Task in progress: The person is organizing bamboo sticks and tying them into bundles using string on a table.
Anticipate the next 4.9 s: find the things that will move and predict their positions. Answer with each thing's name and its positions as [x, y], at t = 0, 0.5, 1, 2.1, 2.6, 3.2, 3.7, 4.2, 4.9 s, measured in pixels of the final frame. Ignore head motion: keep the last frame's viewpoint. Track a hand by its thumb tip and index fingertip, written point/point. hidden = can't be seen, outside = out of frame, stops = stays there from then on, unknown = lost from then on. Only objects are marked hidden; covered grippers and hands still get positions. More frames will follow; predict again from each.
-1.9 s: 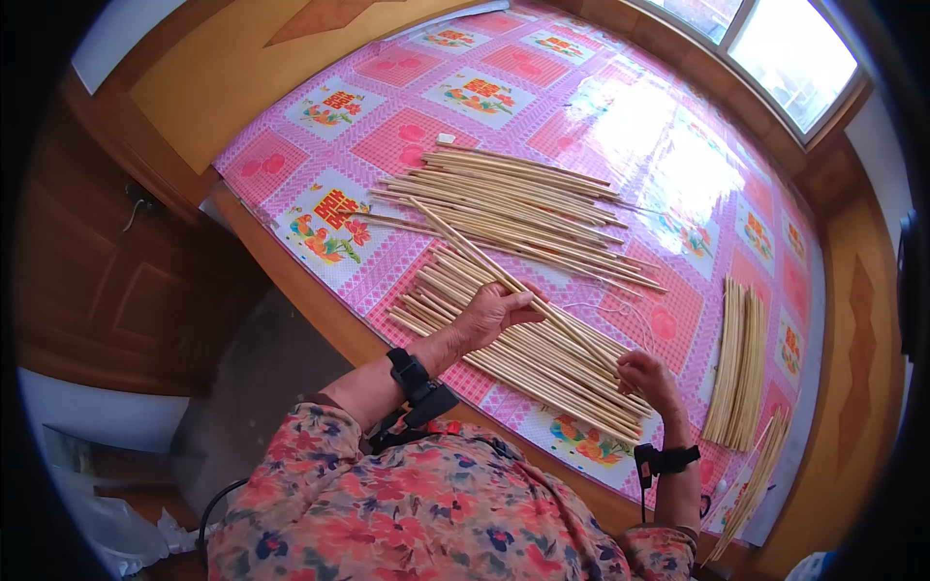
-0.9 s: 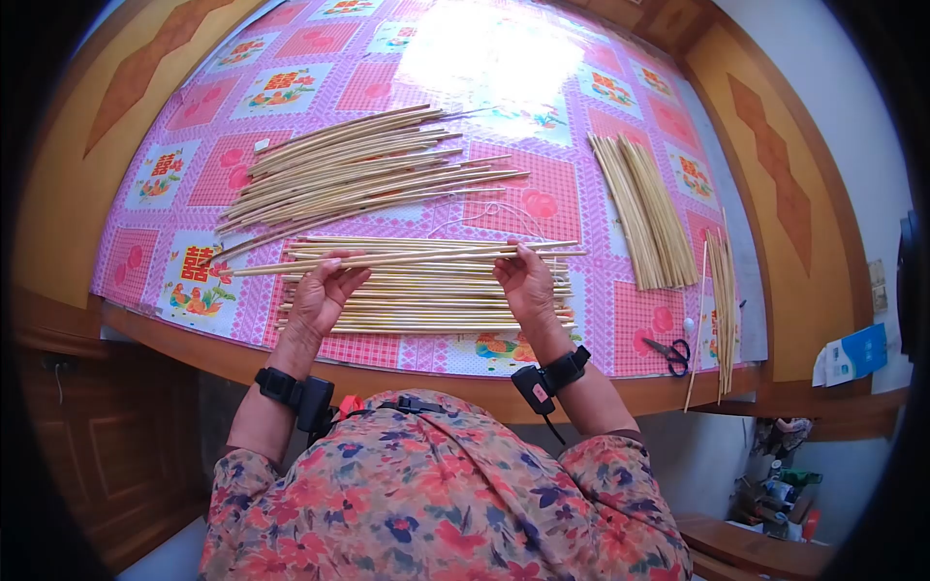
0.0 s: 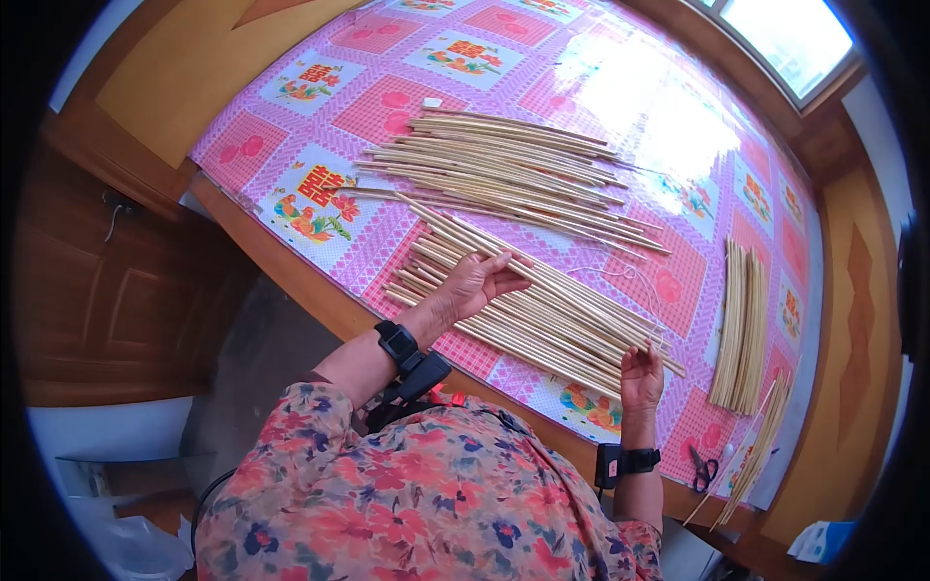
pair of bamboo sticks: [545, 283] [546, 279] [559, 289] [567, 295] [554, 284] [569, 291] [572, 292] [575, 267] [568, 266]
left hand: [506, 250]/[520, 253] [481, 226]/[495, 232] [468, 225]/[479, 222] [496, 243]/[504, 249] [513, 251]/[523, 254] [530, 258]/[540, 264] [547, 277]/[549, 279] [554, 312]/[567, 279] [554, 303]/[566, 269]
right hand: [656, 346]/[649, 339] [655, 348]/[650, 338] [650, 343]/[646, 336] [652, 341]/[646, 333] [653, 344]/[647, 333] [599, 312]/[607, 289] [597, 307]/[598, 296] [587, 275]/[585, 267] [579, 276]/[577, 264]

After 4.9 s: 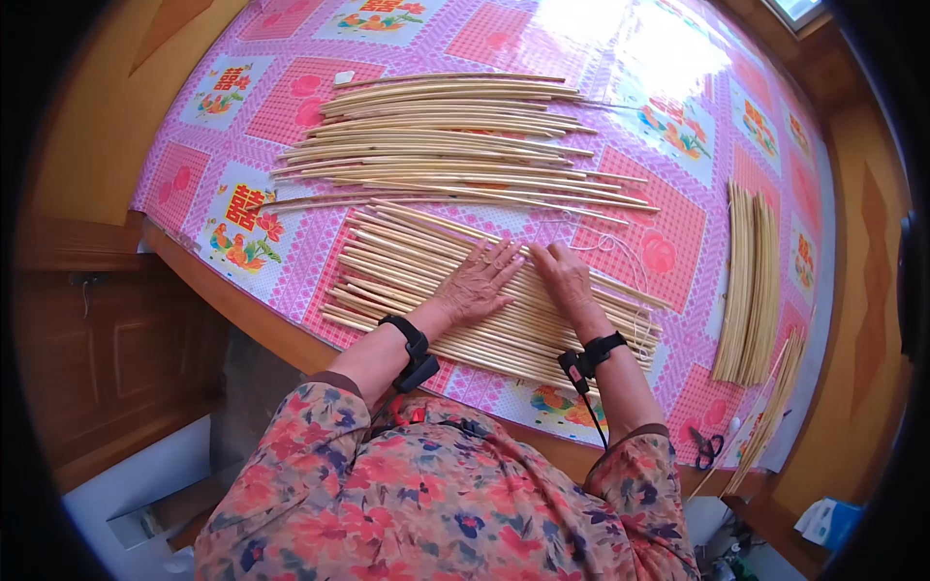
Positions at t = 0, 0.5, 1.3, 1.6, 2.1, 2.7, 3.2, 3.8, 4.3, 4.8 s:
pair of bamboo sticks: [523, 250] [523, 250] [525, 251] [522, 249] [520, 246] [540, 285] [482, 251] [471, 231] [509, 253] [522, 314]
white string: [610, 247] [610, 247] [610, 247] [610, 247] [610, 247] [610, 247] [610, 247] [617, 244] [617, 260] [615, 323]
left hand: [511, 297]/[521, 255] [509, 291]/[515, 249] [509, 290]/[519, 250] [509, 291]/[519, 251] [512, 238]/[513, 218] [537, 287]/[527, 298] [485, 252]/[476, 272] [470, 230]/[468, 249] [507, 250]/[505, 269] [519, 310]/[524, 329]
right hand: [540, 260]/[535, 246] [535, 257]/[530, 241] [537, 258]/[531, 242] [537, 258]/[530, 240] [537, 255]/[531, 240] [554, 295]/[542, 276] [554, 289]/[551, 276] [560, 219]/[560, 218] [553, 273]/[553, 276] [537, 336]/[536, 327]

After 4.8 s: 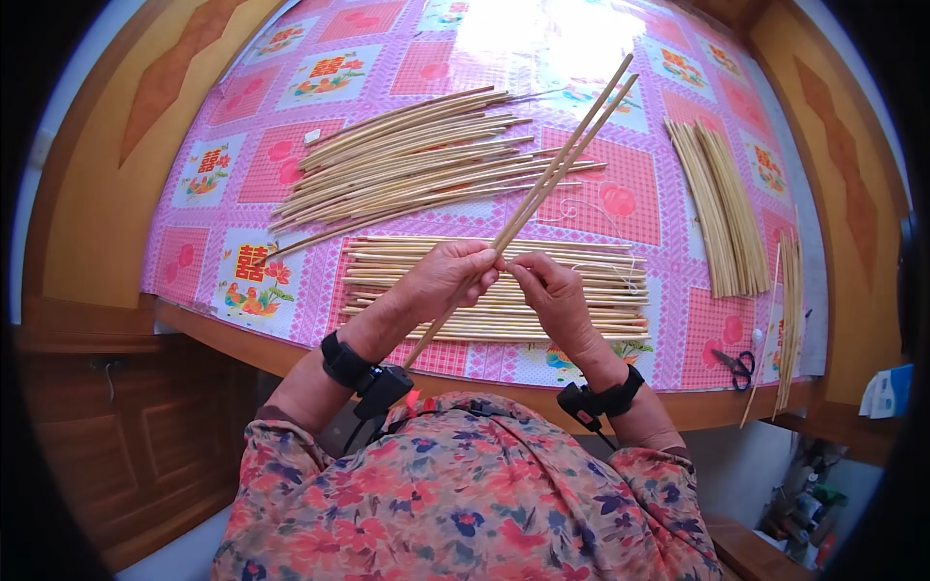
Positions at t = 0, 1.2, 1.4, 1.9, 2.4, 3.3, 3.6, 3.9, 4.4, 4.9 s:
pair of bamboo sticks: [494, 251] [475, 282] [478, 295] [475, 308] [474, 306] [479, 315] [480, 310] [478, 307] [480, 303] [494, 275]
white string: [589, 256] [604, 280] [603, 290] [589, 293] [589, 290] [589, 292] [584, 291] [582, 289] [583, 280] [584, 274]
left hand: [490, 248]/[500, 264] [468, 278]/[480, 293] [473, 295]/[479, 314] [475, 306]/[474, 331] [472, 304]/[480, 321] [479, 316]/[480, 333] [475, 309]/[481, 328] [472, 308]/[476, 325] [478, 304]/[479, 320] [492, 283]/[485, 287]
right hand: [514, 269]/[512, 265] [509, 307]/[489, 291] [507, 315]/[490, 302] [502, 322]/[492, 314] [502, 317]/[494, 314] [507, 330]/[500, 326] [505, 324]/[498, 318] [502, 320]/[495, 317] [499, 303]/[490, 302] [498, 261]/[496, 267]

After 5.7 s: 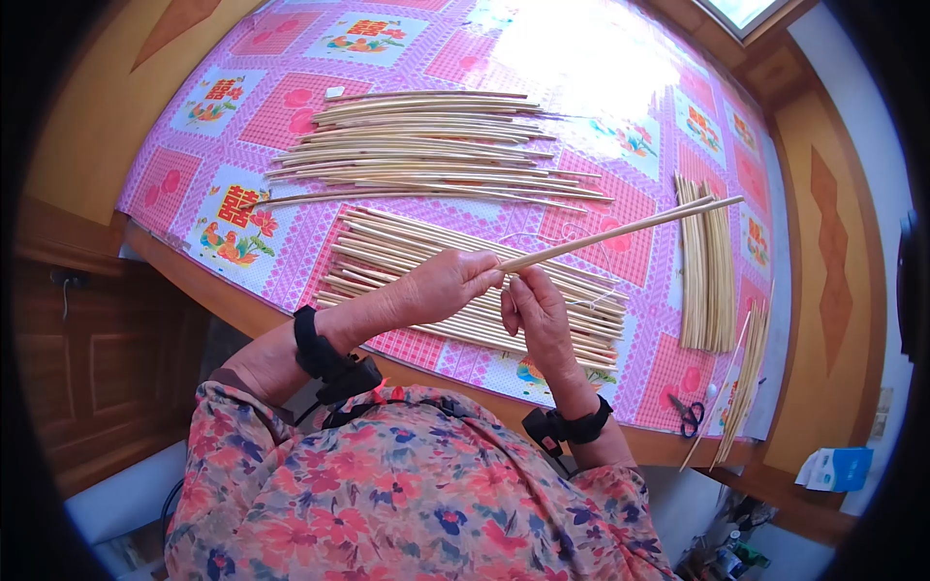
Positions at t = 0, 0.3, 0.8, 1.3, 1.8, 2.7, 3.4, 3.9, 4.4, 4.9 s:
pair of bamboo sticks: [503, 269] [499, 279] [497, 288] [495, 279] [483, 266] [473, 229] [506, 213] [489, 227] [501, 224] [510, 227]
white string: [590, 298] [590, 299] [584, 299] [580, 290] [522, 246] [557, 190] [520, 211] [573, 170] [562, 181] [565, 179]
left hand: [499, 273]/[491, 279] [498, 284]/[487, 289] [496, 294]/[487, 294] [492, 282]/[485, 282] [490, 271]/[472, 275] [483, 230]/[470, 229] [507, 217]/[493, 216] [494, 229]/[481, 226] [502, 225]/[491, 223] [516, 228]/[504, 225]
right hand: [514, 278]/[504, 262] [507, 290]/[496, 282] [503, 283]/[489, 278] [504, 263]/[489, 259] [527, 273]/[539, 265] [676, 112]/[668, 121] [521, 213]/[521, 204] [671, 104]/[671, 103] [518, 215]/[515, 204] [529, 219]/[532, 216]

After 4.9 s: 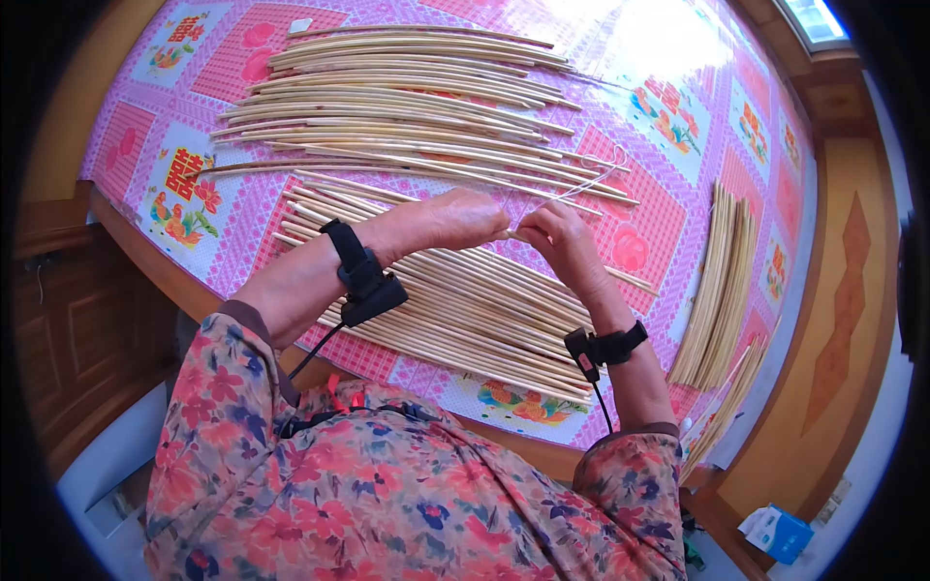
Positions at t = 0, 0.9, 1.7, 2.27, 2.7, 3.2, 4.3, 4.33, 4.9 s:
pair of bamboo sticks: [497, 232] [540, 242] [534, 227] [519, 209] [545, 224] [524, 243] [597, 283] [594, 274] [611, 249]
white string: [584, 184] [586, 203] [589, 201] [551, 188] [577, 192] [563, 202] [645, 284] [651, 276] [672, 271]
left hand: [505, 237]/[489, 228] [551, 247]/[533, 239] [541, 234]/[525, 228] [525, 216]/[506, 223] [545, 231]/[528, 240] [529, 254]/[511, 249] [604, 287]/[587, 279] [603, 282]/[586, 275] [616, 256]/[599, 248]
right hand: [523, 230]/[528, 226] [533, 271]/[526, 256] [527, 239]/[526, 232] [557, 261]/[560, 262] [659, 283]/[653, 283] [840, 260]/[838, 251] [759, 172]/[756, 168] [745, 173]/[743, 168] [593, 290]/[596, 278]

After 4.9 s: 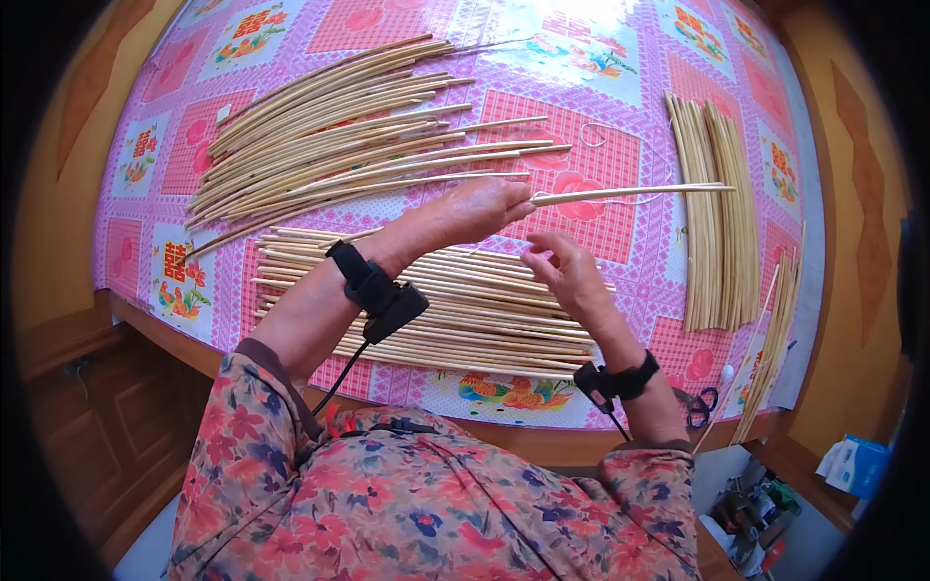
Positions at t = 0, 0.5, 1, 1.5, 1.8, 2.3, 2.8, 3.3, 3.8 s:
pair of bamboo sticks: [526, 202] [526, 226] [512, 215] [463, 182] [468, 225] [455, 241] [478, 235] [505, 242] [511, 221]
white string: [610, 200] [611, 204] [600, 200] [515, 203] [524, 179] [517, 182] [523, 175] [529, 176] [545, 170]
left hand: [533, 208]/[515, 207] [533, 230]/[515, 230] [516, 218]/[501, 224] [469, 181]/[459, 206] [474, 230]/[460, 246] [457, 245]/[446, 250] [480, 237]/[469, 239] [509, 242]/[497, 246] [515, 225]/[506, 243]
right hand: [527, 253]/[531, 239] [547, 239]/[538, 239] [526, 218]/[514, 215] [577, 235]/[579, 236] [592, 276]/[590, 276] [595, 282]/[597, 282] [610, 274]/[613, 274] [609, 266]/[619, 247] [554, 250]/[552, 248]

